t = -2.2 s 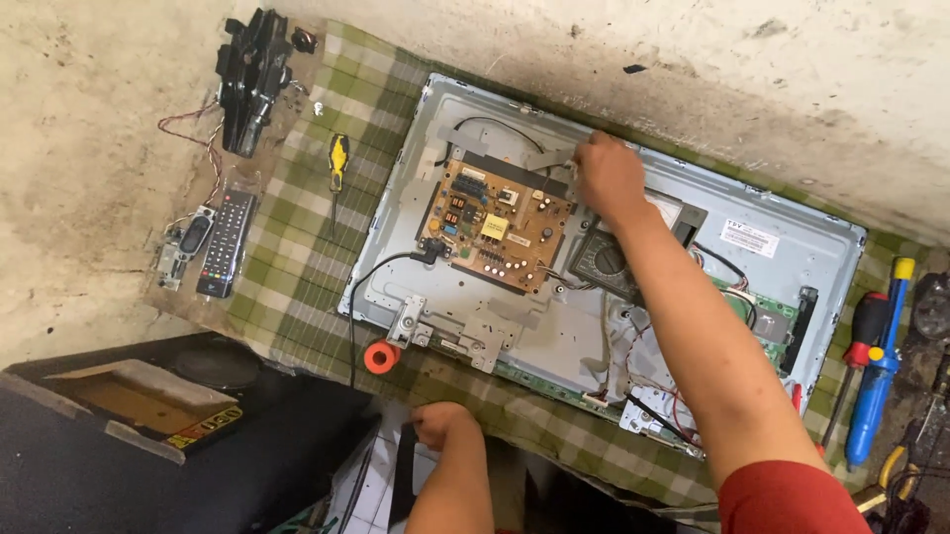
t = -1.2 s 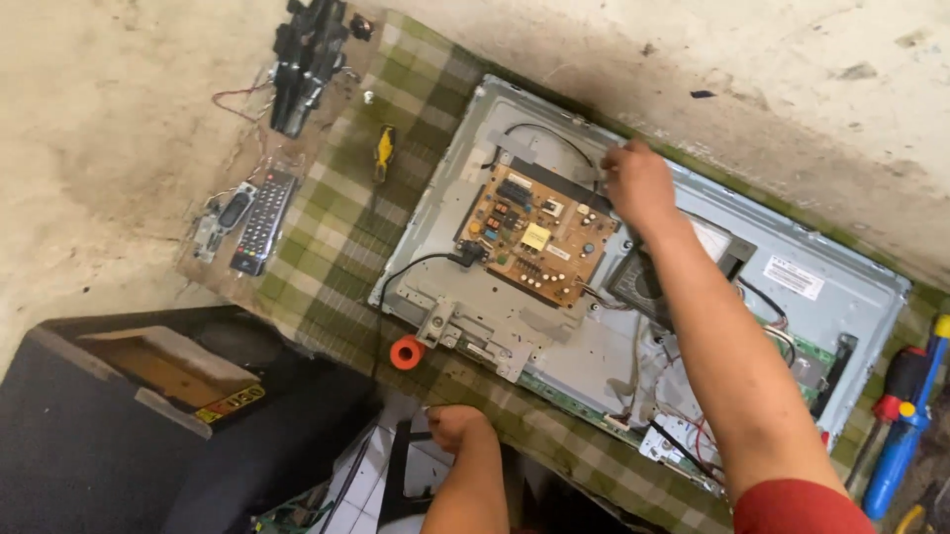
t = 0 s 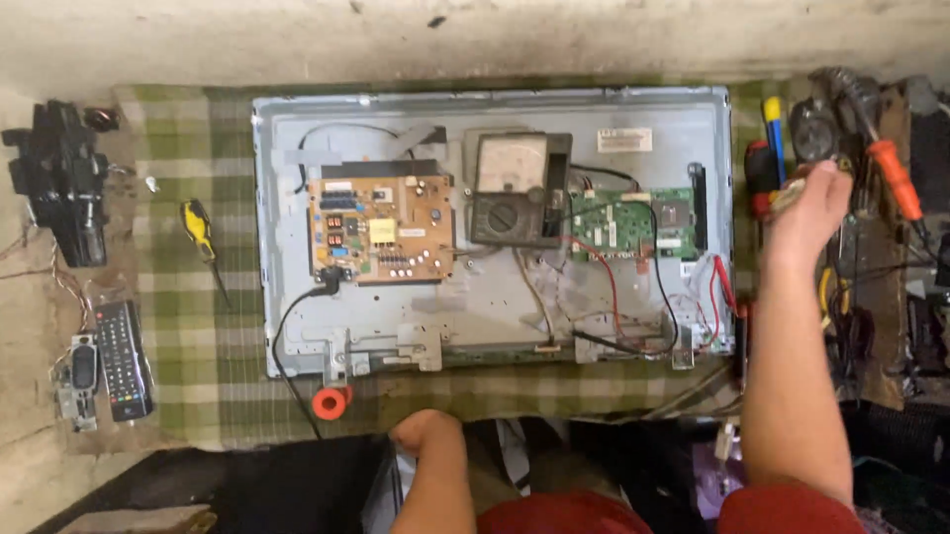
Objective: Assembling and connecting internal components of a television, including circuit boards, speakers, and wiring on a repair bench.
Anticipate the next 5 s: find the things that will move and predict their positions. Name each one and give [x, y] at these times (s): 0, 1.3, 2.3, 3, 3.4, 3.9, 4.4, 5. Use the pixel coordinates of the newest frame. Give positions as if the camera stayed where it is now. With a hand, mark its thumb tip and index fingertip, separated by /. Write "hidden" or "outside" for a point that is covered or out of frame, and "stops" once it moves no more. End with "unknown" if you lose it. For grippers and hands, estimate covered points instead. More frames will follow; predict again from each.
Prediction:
dark analog multimeter: [518, 188] [518, 188] [531, 184] [325, 498] [94, 515] [168, 376] [188, 363] [179, 370]
crumpled white tissue: [787, 194] [789, 260] [781, 263] stops
left hand: [439, 434]/[432, 436] [448, 433]/[424, 437] [425, 421]/[419, 422] outside/[237, 487] outside/[22, 490] [135, 336]/[125, 356] [167, 339]/[133, 348] [385, 451]/[379, 437]
right hand: [816, 168]/[803, 180] [774, 277]/[780, 264] [568, 187]/[583, 201] [386, 497]/[396, 455] outside/[339, 529] [411, 467]/[422, 447] [565, 454]/[572, 446] [632, 405]/[620, 431]

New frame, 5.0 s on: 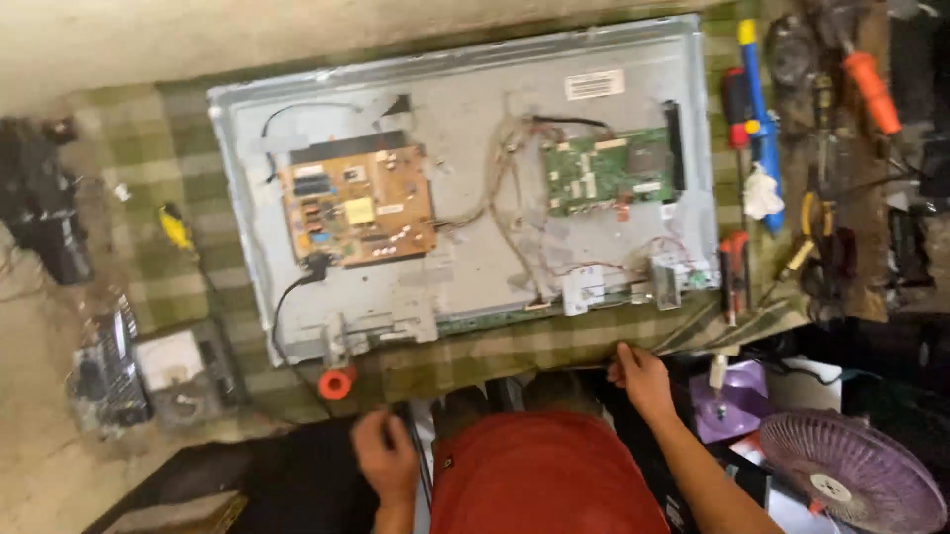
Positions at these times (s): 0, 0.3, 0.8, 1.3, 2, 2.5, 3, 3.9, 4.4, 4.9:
small oval TV speaker with wire: [86, 374] [86, 374] [86, 374] [86, 374] [86, 374] [81, 375] outside [565, 398] [574, 432] [497, 418]
small oval TV speaker with wire: [86, 408] hidden hidden hidden hidden [62, 402] outside [593, 388] [740, 375] [801, 336]
left hand: [388, 424]/[381, 412] [404, 414]/[404, 410] [390, 446]/[389, 457] [401, 454]/[415, 452] [82, 436]/[95, 425] [85, 393]/[50, 413] outside [581, 440]/[535, 389] [566, 427]/[577, 411] [505, 416]/[513, 385]
right hand: [618, 349]/[610, 375] [670, 335]/[663, 349] [650, 305]/[680, 293] [587, 439]/[592, 432] [599, 441]/[598, 433] unknown

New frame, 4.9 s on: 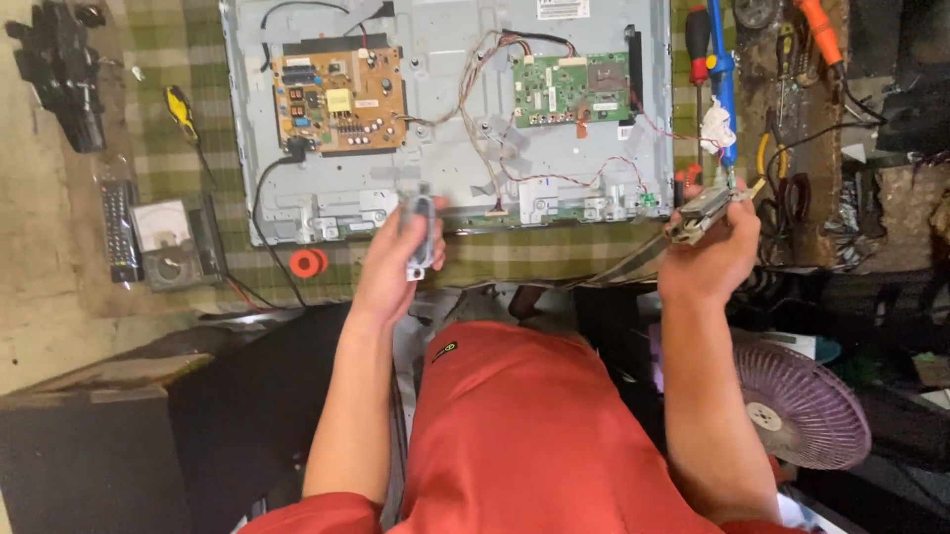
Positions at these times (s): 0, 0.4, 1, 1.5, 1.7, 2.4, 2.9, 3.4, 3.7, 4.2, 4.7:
crumpled white tissue: [717, 128] [717, 128] [717, 128] [709, 126] [715, 127] [551, 154] [744, 102] [797, 84] stops
small oval TV speaker with wire: [420, 234] [458, 167] [455, 159] [455, 159] [455, 159] [455, 159] [455, 159] [455, 159] [455, 159] [425, 138] [355, 98]
small oval TV speaker with wire: [707, 211] [563, 225] [523, 201] [491, 158] [490, 145] [513, 166] [526, 185] [543, 210] [569, 219] [667, 200] [595, 136]
left hand: [421, 220]/[437, 207] [468, 169]/[454, 159] [521, 183]/[530, 185] [485, 136]/[521, 150] [482, 117]/[516, 134] [500, 136]/[519, 162] [522, 167]/[533, 164] [541, 226]/[539, 174] [505, 188]/[496, 152] [443, 153]/[430, 117] [371, 109]/[358, 68]
right hand: [734, 209]/[734, 186] [580, 214]/[589, 196] [545, 182]/[545, 170] [713, 139]/[714, 126] [727, 124]/[725, 119] [551, 142]/[552, 134] [720, 140]/[780, 99] [565, 215]/[576, 205] [593, 214]/[595, 218] [705, 200]/[694, 199] [619, 124]/[621, 123]

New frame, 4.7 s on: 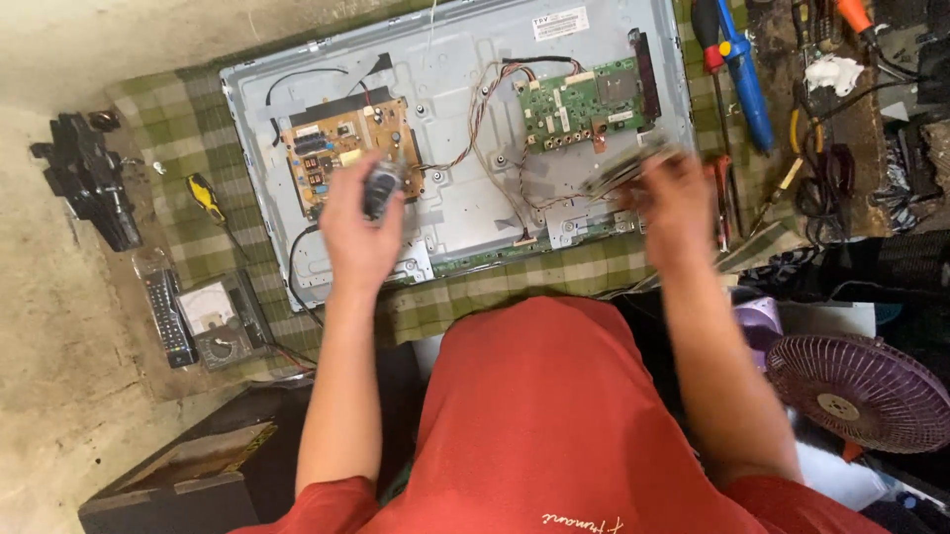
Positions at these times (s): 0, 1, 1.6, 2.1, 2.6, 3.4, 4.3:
small oval TV speaker with wire: [382, 188] [428, 238] [436, 240] [436, 238] [438, 238] [426, 245] [443, 226]
small oval TV speaker with wire: [626, 172] [589, 229] stops
left hand: [397, 194]/[380, 160] [435, 251]/[434, 220] [445, 251]/[443, 221] [443, 251]/[443, 219] [446, 252]/[444, 222] [435, 256]/[430, 224] [443, 242]/[440, 211]
right hand: [650, 157]/[651, 153] [612, 228]/[624, 223] [625, 234]/[627, 237] [619, 233]/[622, 238] [620, 233]/[620, 238] [591, 248]/[587, 264] [542, 129]/[538, 127]

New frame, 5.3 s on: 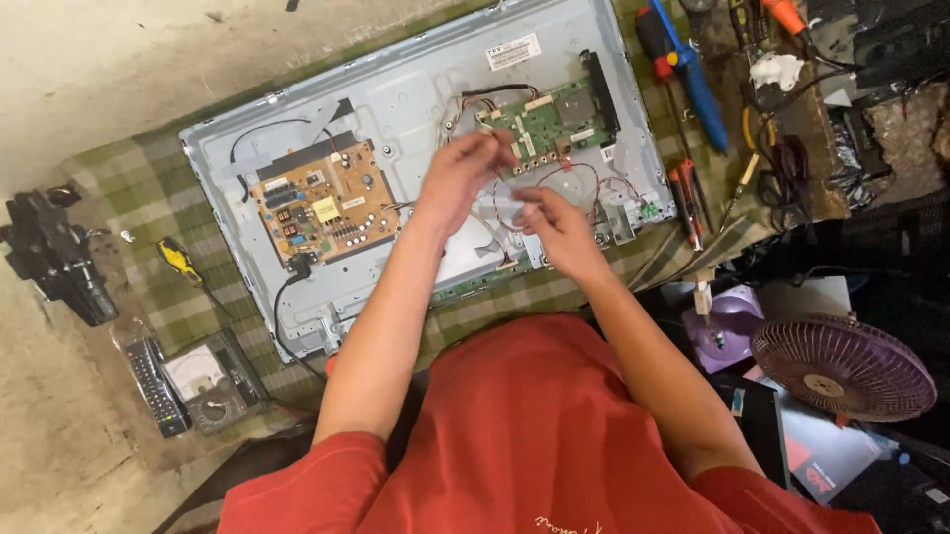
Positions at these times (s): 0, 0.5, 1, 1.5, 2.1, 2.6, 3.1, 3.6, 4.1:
small oval TV speaker with wire: hidden hidden hidden hidden hidden hidden hidden [417, 269] [452, 283]
left hand: [495, 142]/[505, 139] [476, 150]/[476, 145] [482, 153]/[483, 153] [486, 154]/[484, 157] [488, 153]/[485, 156] [489, 151]/[487, 154] [481, 157]/[470, 138] [417, 285]/[394, 265] [441, 293]/[432, 284]
right hand: [530, 204]/[519, 195] [604, 257]/[588, 253] [609, 276]/[598, 272] [605, 282]/[595, 277] [599, 281]/[590, 278] [592, 279]/[585, 275] [583, 279]/[579, 275] [529, 309]/[525, 301] [492, 294]/[486, 274]

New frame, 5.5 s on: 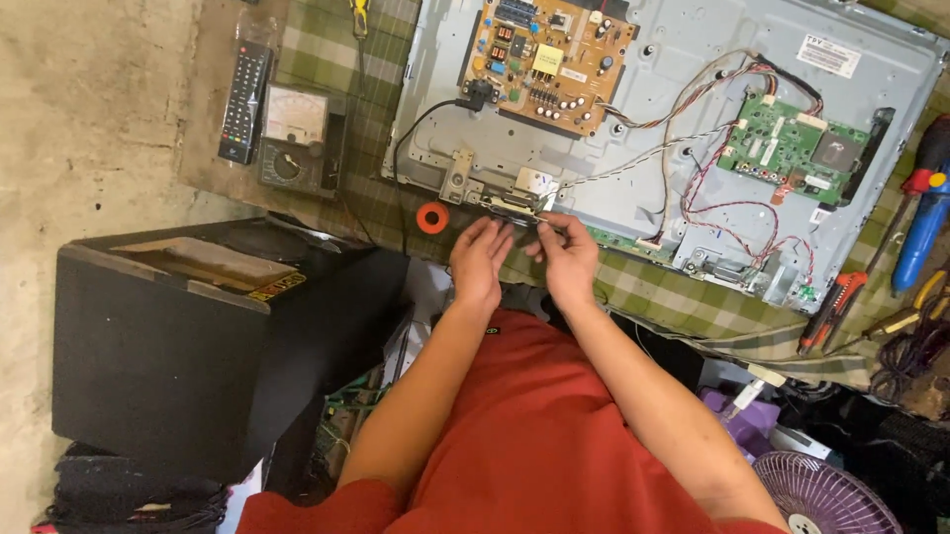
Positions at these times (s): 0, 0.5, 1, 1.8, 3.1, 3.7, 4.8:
left hand: [494, 222]/[489, 220] [495, 203]/[495, 212] [502, 206]/[496, 213] [492, 204]/[490, 213] [503, 200]/[494, 205] [518, 210]/[507, 213] [519, 221]/[498, 210]
right hand: [544, 226]/[541, 218] [538, 227]/[536, 219] [539, 227]/[533, 220] [539, 218]/[532, 214] [780, 163]/[776, 147] [744, 121]/[731, 125] [773, 111]/[796, 68]

